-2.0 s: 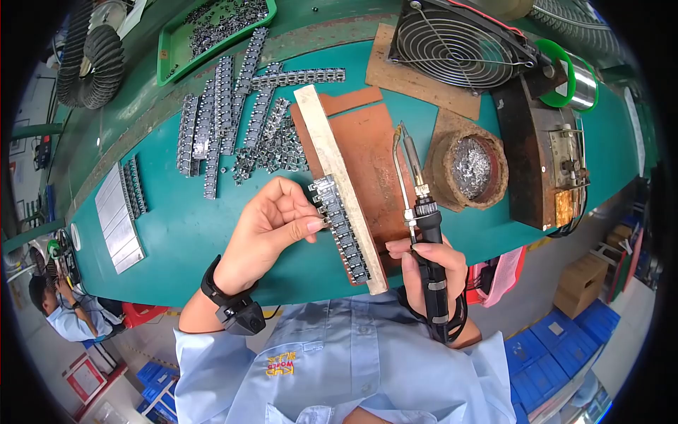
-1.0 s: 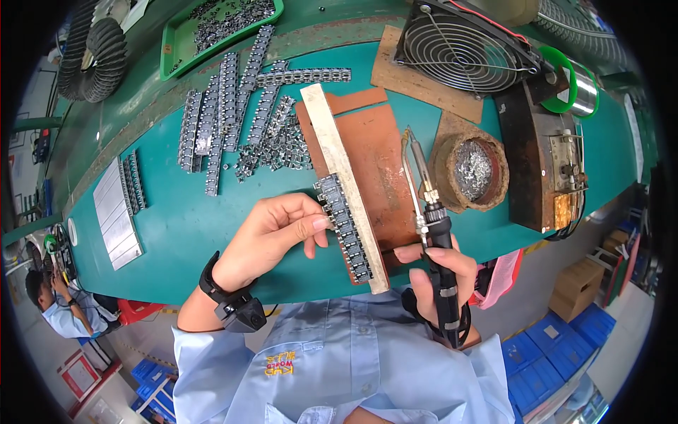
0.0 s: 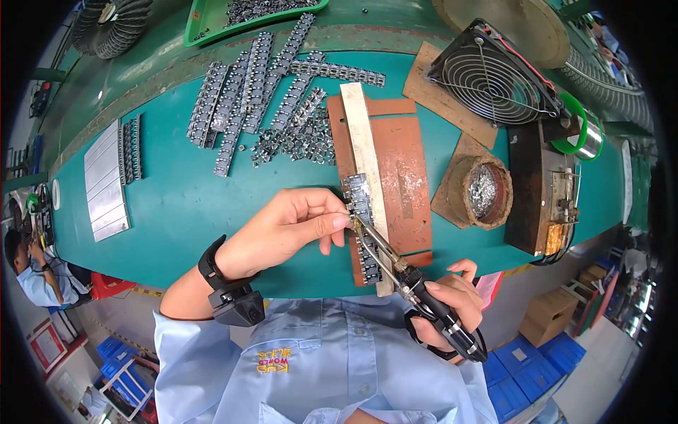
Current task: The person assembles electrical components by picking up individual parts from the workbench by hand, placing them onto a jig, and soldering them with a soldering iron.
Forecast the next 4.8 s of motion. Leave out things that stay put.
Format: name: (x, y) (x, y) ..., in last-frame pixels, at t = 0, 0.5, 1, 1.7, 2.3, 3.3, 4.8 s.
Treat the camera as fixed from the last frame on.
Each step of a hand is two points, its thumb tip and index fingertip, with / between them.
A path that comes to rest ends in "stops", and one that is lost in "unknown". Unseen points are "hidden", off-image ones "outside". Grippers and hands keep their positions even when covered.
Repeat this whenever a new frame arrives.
soldering iron with black handle: (415, 286) (417, 285) (416, 287) (491, 268) (451, 249) (447, 247) (448, 254)
small metal component: hidden hidden hidden hidden hidden (303, 215) (352, 227)
left hand: (347, 218)/(346, 229) (348, 218)/(346, 230) (348, 218)/(346, 230) (348, 217)/(349, 228) (331, 209)/(333, 219) (293, 215)/(291, 210) (344, 230)/(345, 233)
right hand: (405, 318)/(425, 287) (408, 318)/(429, 283) (408, 320)/(429, 286) (469, 281)/(496, 266) (437, 281)/(464, 249) (434, 278)/(459, 248) (433, 292)/(459, 256)

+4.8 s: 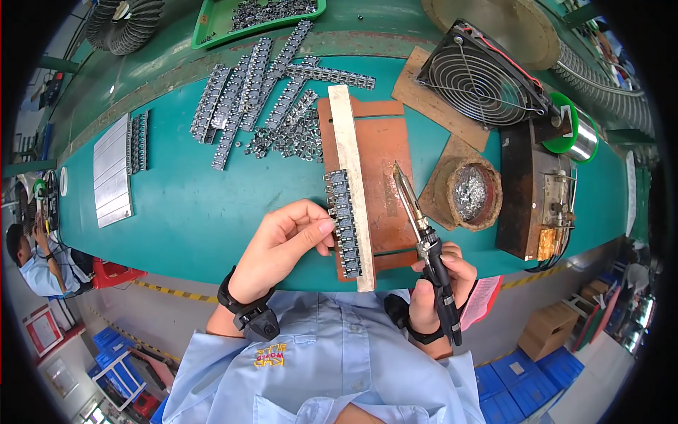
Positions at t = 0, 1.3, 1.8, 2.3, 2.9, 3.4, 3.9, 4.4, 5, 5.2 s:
soldering iron with black handle: (431, 253) (405, 289) (407, 290) (415, 295) (481, 282) (410, 289) (439, 291) (472, 263) (443, 242) (439, 240)
left hand: (328, 225)/(330, 228) (333, 224)/(334, 232) (333, 223)/(334, 233) (333, 223)/(334, 233) (335, 222)/(336, 232) (336, 220)/(339, 231) (337, 222)/(339, 231) (334, 222)/(336, 232) (280, 196)/(280, 194) (248, 166)/(244, 163)
right hand: (415, 291)/(443, 256) (395, 320)/(421, 292) (397, 322)/(422, 293) (402, 323)/(430, 293) (462, 309)/(487, 295) (399, 323)/(431, 304) (417, 318)/(452, 299) (452, 283)/(484, 274) (426, 272)/(458, 260) (423, 271)/(455, 259)

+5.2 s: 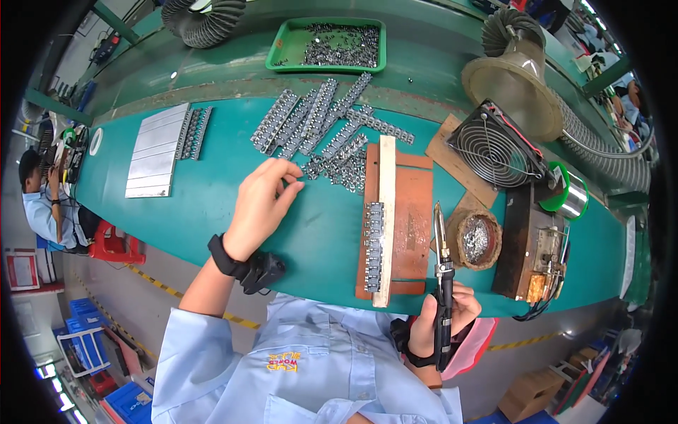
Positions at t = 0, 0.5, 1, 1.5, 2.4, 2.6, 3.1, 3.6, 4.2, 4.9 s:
soldering iron with black handle: (445, 276) (445, 278) (442, 272) (440, 274) (441, 275) (441, 274) (440, 279) (439, 280) (442, 287) (411, 314)
small metal component: hidden (311, 175) (328, 211) (354, 244) (358, 256) (362, 257) (364, 255) stops
left hand: (297, 185)/(294, 182) (307, 181)/(304, 176) (323, 216)/(323, 209) (344, 248)/(348, 240) (351, 256)/(349, 246) (356, 258)/(353, 246) (358, 255)/(356, 242) (357, 255)/(358, 241) (359, 251)/(361, 234) (362, 252)/(365, 236)
right hand: (429, 300)/(456, 293) (432, 296)/(453, 293) (430, 293)/(453, 288) (422, 293)/(450, 290) (417, 292)/(451, 292) (419, 293)/(451, 290) (420, 299)/(451, 294) (415, 302)/(450, 295) (423, 315)/(457, 301) (400, 348)/(428, 325)

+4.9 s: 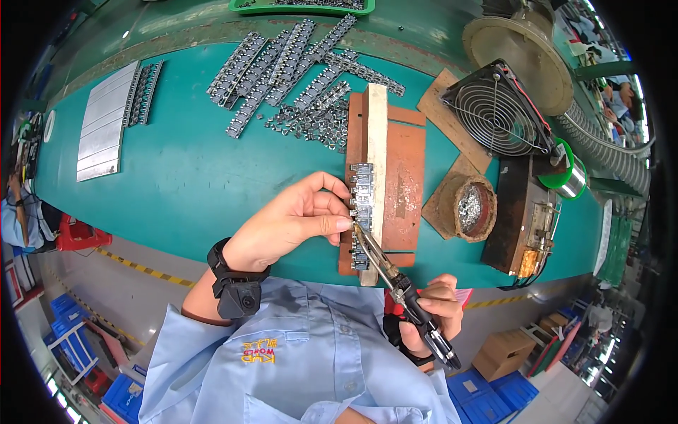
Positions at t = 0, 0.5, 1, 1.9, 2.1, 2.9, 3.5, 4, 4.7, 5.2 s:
soldering iron with black handle: (404, 290) (407, 290) (406, 292) (441, 250) (440, 250) (436, 251) stops
small metal component: hidden hidden hidden hidden hidden (325, 211) (342, 231) stops
right hand: (393, 328)/(423, 302) (399, 320)/(427, 300) (398, 324)/(425, 302) (437, 283)/(454, 260) (432, 282)/(451, 260) (422, 279)/(446, 259) (424, 280)/(447, 258) (423, 280)/(447, 258) (415, 277)/(445, 260) (415, 284)/(443, 264)

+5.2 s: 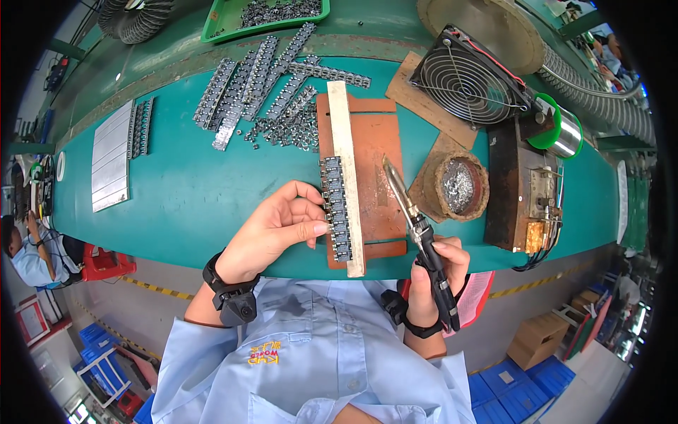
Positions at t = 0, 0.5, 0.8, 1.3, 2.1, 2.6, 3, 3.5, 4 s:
soldering iron with black handle: (423, 236) (399, 291) (393, 288) (394, 287) (415, 280) (432, 231) (431, 233) (429, 234) (397, 287)
small metal component: hidden hidden hidden hidden hidden hidden hidden (313, 208) (334, 229)
left hand: (324, 226)/(321, 202) (326, 226)/(323, 206) (327, 226)/(324, 206) (328, 227)/(324, 206) (328, 226)/(322, 205) (324, 225)/(322, 205) (256, 171)/(251, 153) (300, 207)/(298, 200) (326, 230)/(328, 235)
right hand: (408, 272)/(437, 249) (394, 323)/(418, 298) (389, 319)/(413, 294) (390, 319)/(415, 294) (401, 311)/(428, 283) (418, 259)/(441, 241) unknown

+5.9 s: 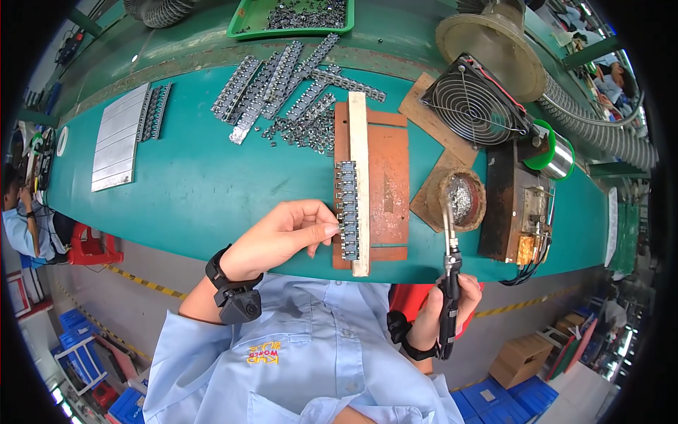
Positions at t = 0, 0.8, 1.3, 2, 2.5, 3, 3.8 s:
soldering iron with black handle: (452, 267) (396, 292) (414, 287) (450, 261) (432, 236) (385, 238) (382, 239)
small metal component: hidden hidden hidden (275, 142) (303, 179) (337, 259) (341, 264)
left hand: (337, 230)/(335, 235) (263, 169)/(262, 169) (250, 158)/(249, 152) (269, 151)/(269, 141) (295, 187)/(296, 176) (330, 264)/(329, 251) (338, 268)/(336, 257)
right hand: (433, 287)/(458, 277) (391, 327)/(417, 301) (403, 320)/(430, 294) (434, 281)/(455, 270) (414, 260)/(438, 247) (357, 274)/(379, 260) (356, 274)/(376, 261)

